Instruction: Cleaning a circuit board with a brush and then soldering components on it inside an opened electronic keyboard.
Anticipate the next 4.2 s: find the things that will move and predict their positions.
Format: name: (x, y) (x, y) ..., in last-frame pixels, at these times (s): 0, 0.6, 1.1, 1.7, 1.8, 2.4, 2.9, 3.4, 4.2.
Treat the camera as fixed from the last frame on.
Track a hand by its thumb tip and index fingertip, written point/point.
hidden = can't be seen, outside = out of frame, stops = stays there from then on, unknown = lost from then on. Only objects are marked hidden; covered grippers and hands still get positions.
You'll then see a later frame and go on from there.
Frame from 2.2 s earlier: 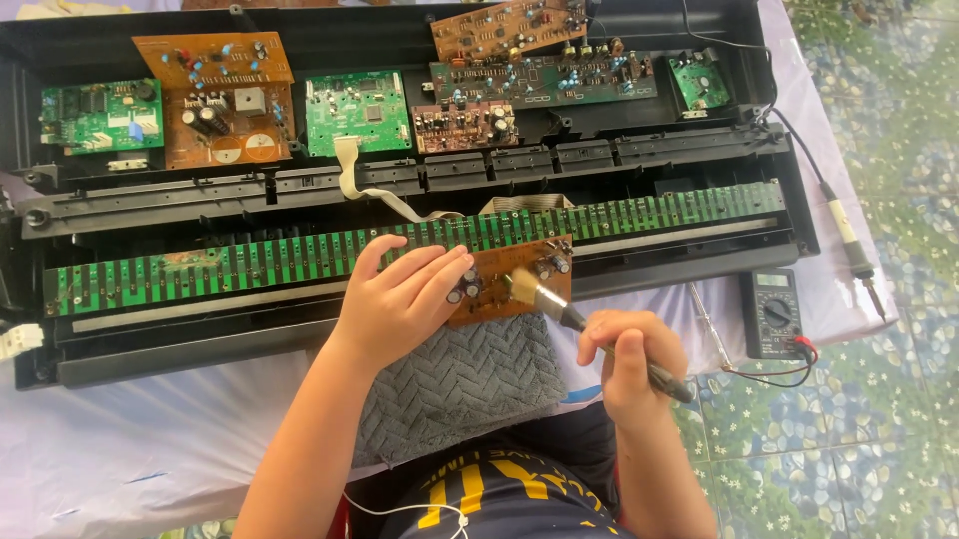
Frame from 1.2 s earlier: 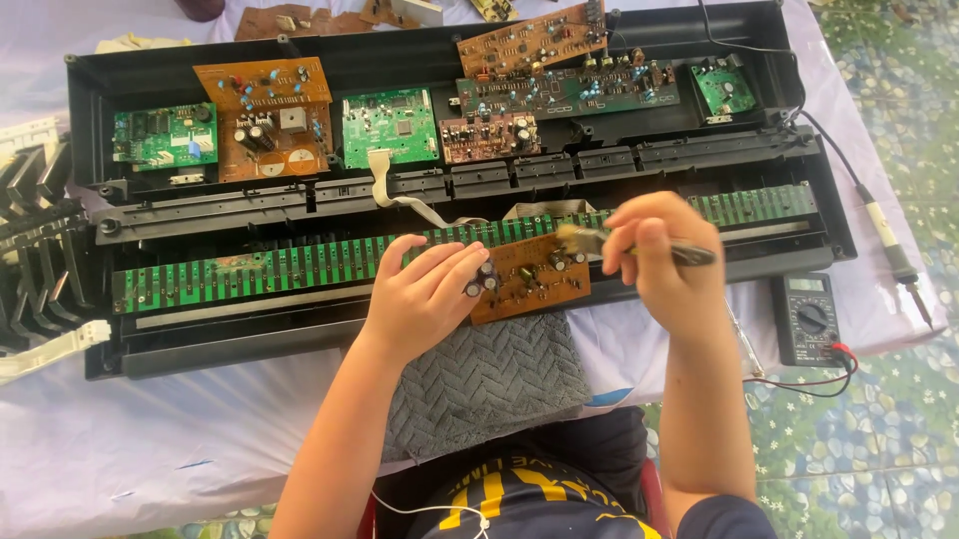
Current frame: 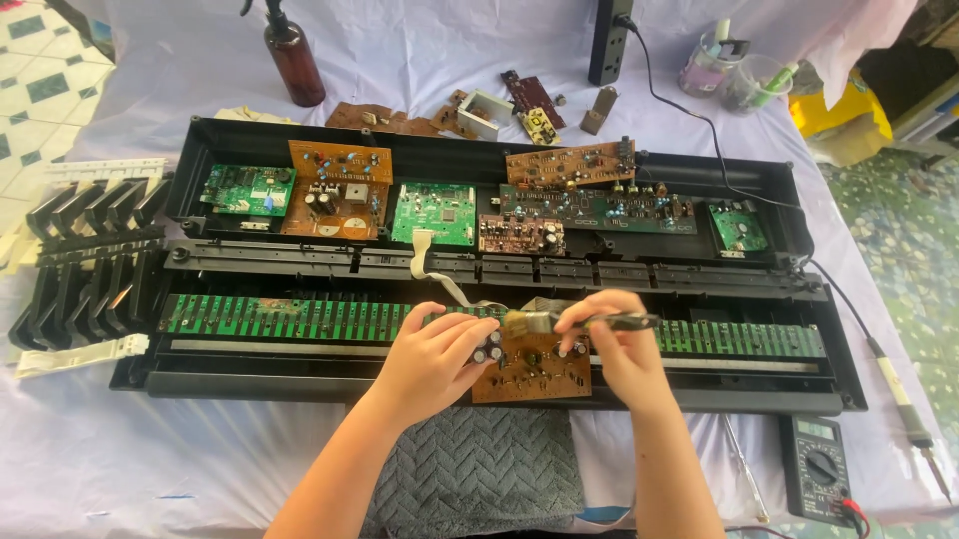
paintbrush with dark handle: (577, 322) (599, 323) (600, 322) (584, 323) (584, 322) (557, 347) (569, 338) (559, 347) (558, 354)
left hand: (488, 355)/(496, 329) (491, 355)/(496, 325) (490, 355)/(494, 323) (489, 356)/(493, 323) (490, 356)/(494, 323) (489, 355)/(493, 323) (490, 355)/(493, 318) (488, 357)/(489, 300) (487, 356)/(491, 305)
right hand: (593, 319)/(585, 296) (597, 307)/(601, 298) (615, 301)/(606, 294) (605, 302)/(594, 296) (603, 303)/(592, 297) (556, 346)/(540, 349) (586, 333)/(569, 336) (571, 349)/(555, 353) (569, 357)/(571, 358)

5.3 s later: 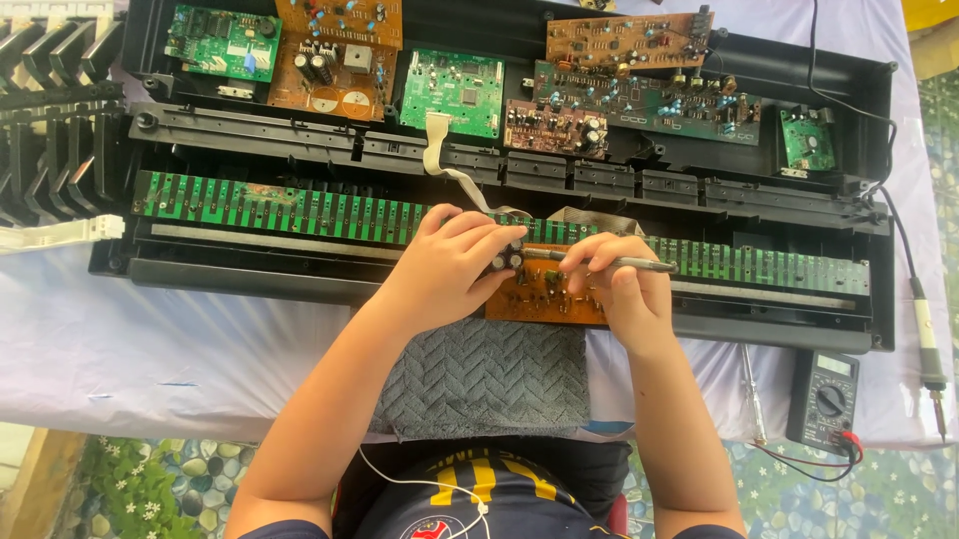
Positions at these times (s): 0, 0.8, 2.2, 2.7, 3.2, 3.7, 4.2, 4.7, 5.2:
paintbrush with dark handle: (590, 259) (601, 248) (611, 249) (601, 256) (604, 247) (608, 246) (631, 250) (631, 308) (592, 305)
right hand: (632, 274)/(593, 270) (656, 253)/(616, 253) (659, 230)/(634, 249) (631, 242)/(611, 263) (640, 231)/(619, 251) (641, 227)/(624, 248) (670, 219)/(649, 243) (652, 312)/(626, 326) (599, 325)/(574, 332)

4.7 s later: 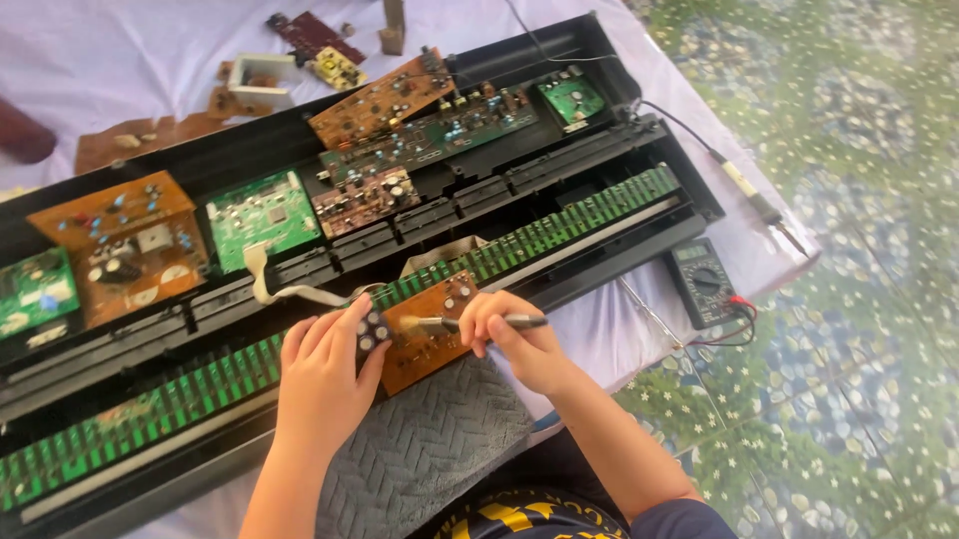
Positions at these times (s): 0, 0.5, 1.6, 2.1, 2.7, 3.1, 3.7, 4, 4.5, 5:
paintbrush with dark handle: (474, 323) (433, 345) (436, 329) (440, 375) (426, 391) (437, 394) (497, 360) (484, 376) (489, 361) (422, 378)
brown circuit board with round capacitors: (426, 331) (433, 331) (424, 330) (420, 333) (421, 342) (416, 334) (414, 331) (409, 328) stops
left hand: (380, 345)/(365, 302) (387, 346)/(370, 309) (378, 342)/(358, 305) (379, 343)/(354, 304) (377, 344)/(358, 310) (375, 345)/(354, 321) stops
right hand: (489, 317)/(481, 340) (442, 360)/(435, 375) (502, 357)/(452, 375) (534, 351)/(479, 404) (426, 435)/(445, 432) (443, 453)/(454, 446) (483, 383)/(496, 387) (503, 374)/(494, 393) (497, 362)/(500, 365) (412, 402)/(407, 407)

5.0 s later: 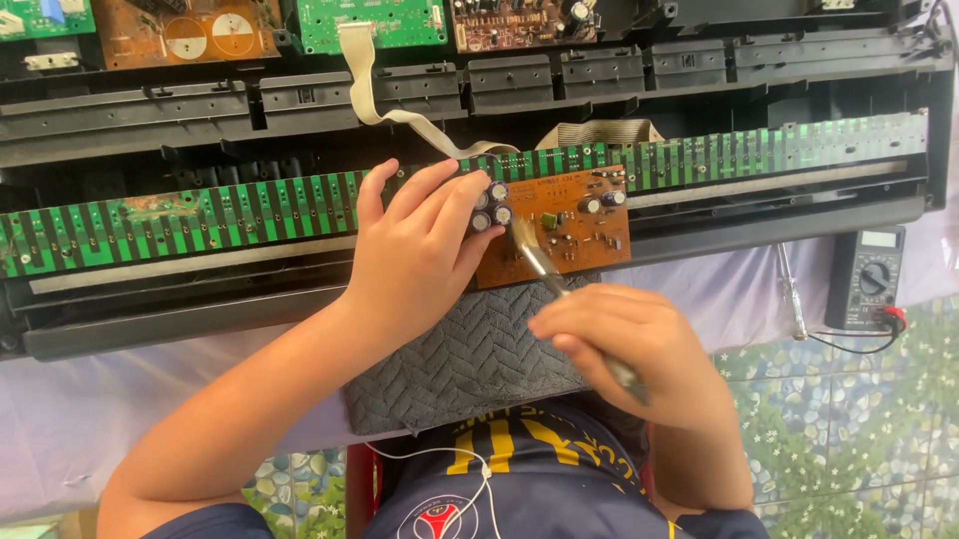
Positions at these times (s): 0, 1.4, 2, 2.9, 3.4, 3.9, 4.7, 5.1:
paintbrush with dark handle: (575, 310) (721, 249) (705, 279) (556, 337) (542, 366) (652, 336) (661, 327) (606, 338)
right hand: (558, 338)/(540, 335) (741, 234)/(726, 226) (757, 306)/(674, 274) (526, 343)/(525, 363) (511, 400)/(514, 404) (676, 311)/(640, 326) (645, 334)/(620, 327) (621, 346)/(590, 356)

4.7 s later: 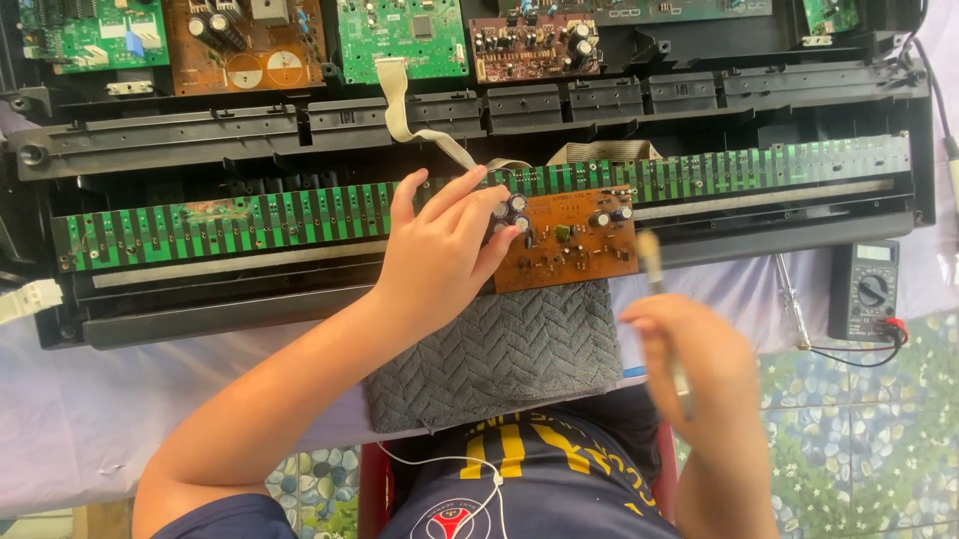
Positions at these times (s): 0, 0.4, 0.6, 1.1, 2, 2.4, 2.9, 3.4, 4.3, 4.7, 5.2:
paintbrush with dark handle: (664, 319) (613, 325) (729, 307) (629, 318) (626, 328) (723, 301) (640, 303) (588, 338) (649, 215) (627, 204) (611, 230)
right hand: (649, 325)/(626, 320) (627, 330)/(598, 344) (750, 299)/(715, 301) (629, 296)/(650, 294) (623, 359)/(587, 339) (733, 314)/(713, 307) (654, 327)/(617, 315) (591, 357)/(559, 358) (652, 185)/(630, 204) (640, 161)/(609, 175) (631, 203)/(593, 220)

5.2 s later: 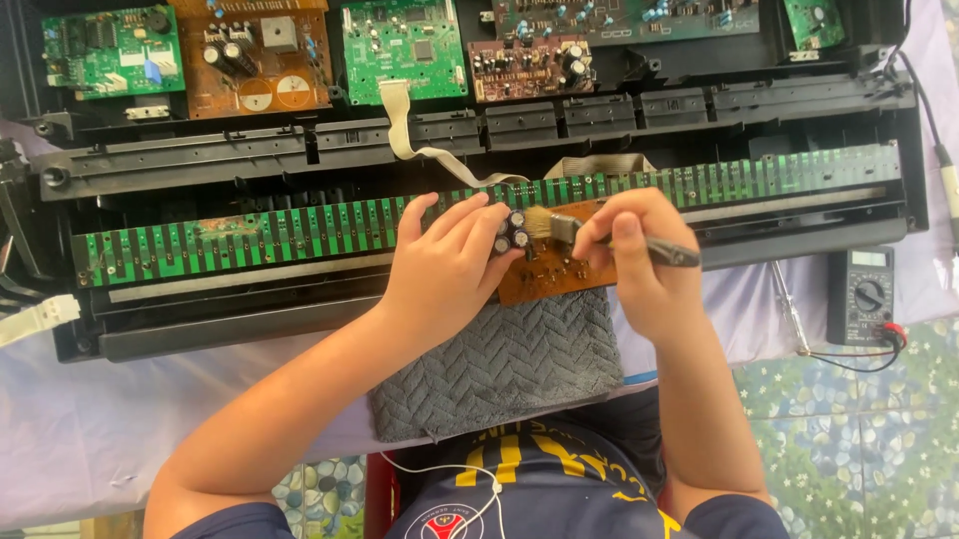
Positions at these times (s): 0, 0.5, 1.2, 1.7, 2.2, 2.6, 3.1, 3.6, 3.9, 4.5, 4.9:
paintbrush with dark handle: (607, 238) (654, 297) (675, 277) (688, 299) (694, 269) (706, 224) (678, 219) (625, 228) (633, 232) (614, 253) (595, 257)
right hand: (626, 212)/(590, 229) (660, 285)/(629, 310) (716, 265)/(667, 278) (725, 283)/(678, 295) (743, 261)/(693, 266) (754, 202)/(699, 215) (717, 202)/(675, 197) (632, 204)/(595, 217) (625, 208)/(596, 216) (601, 247)/(584, 223) (592, 257)/(552, 239)

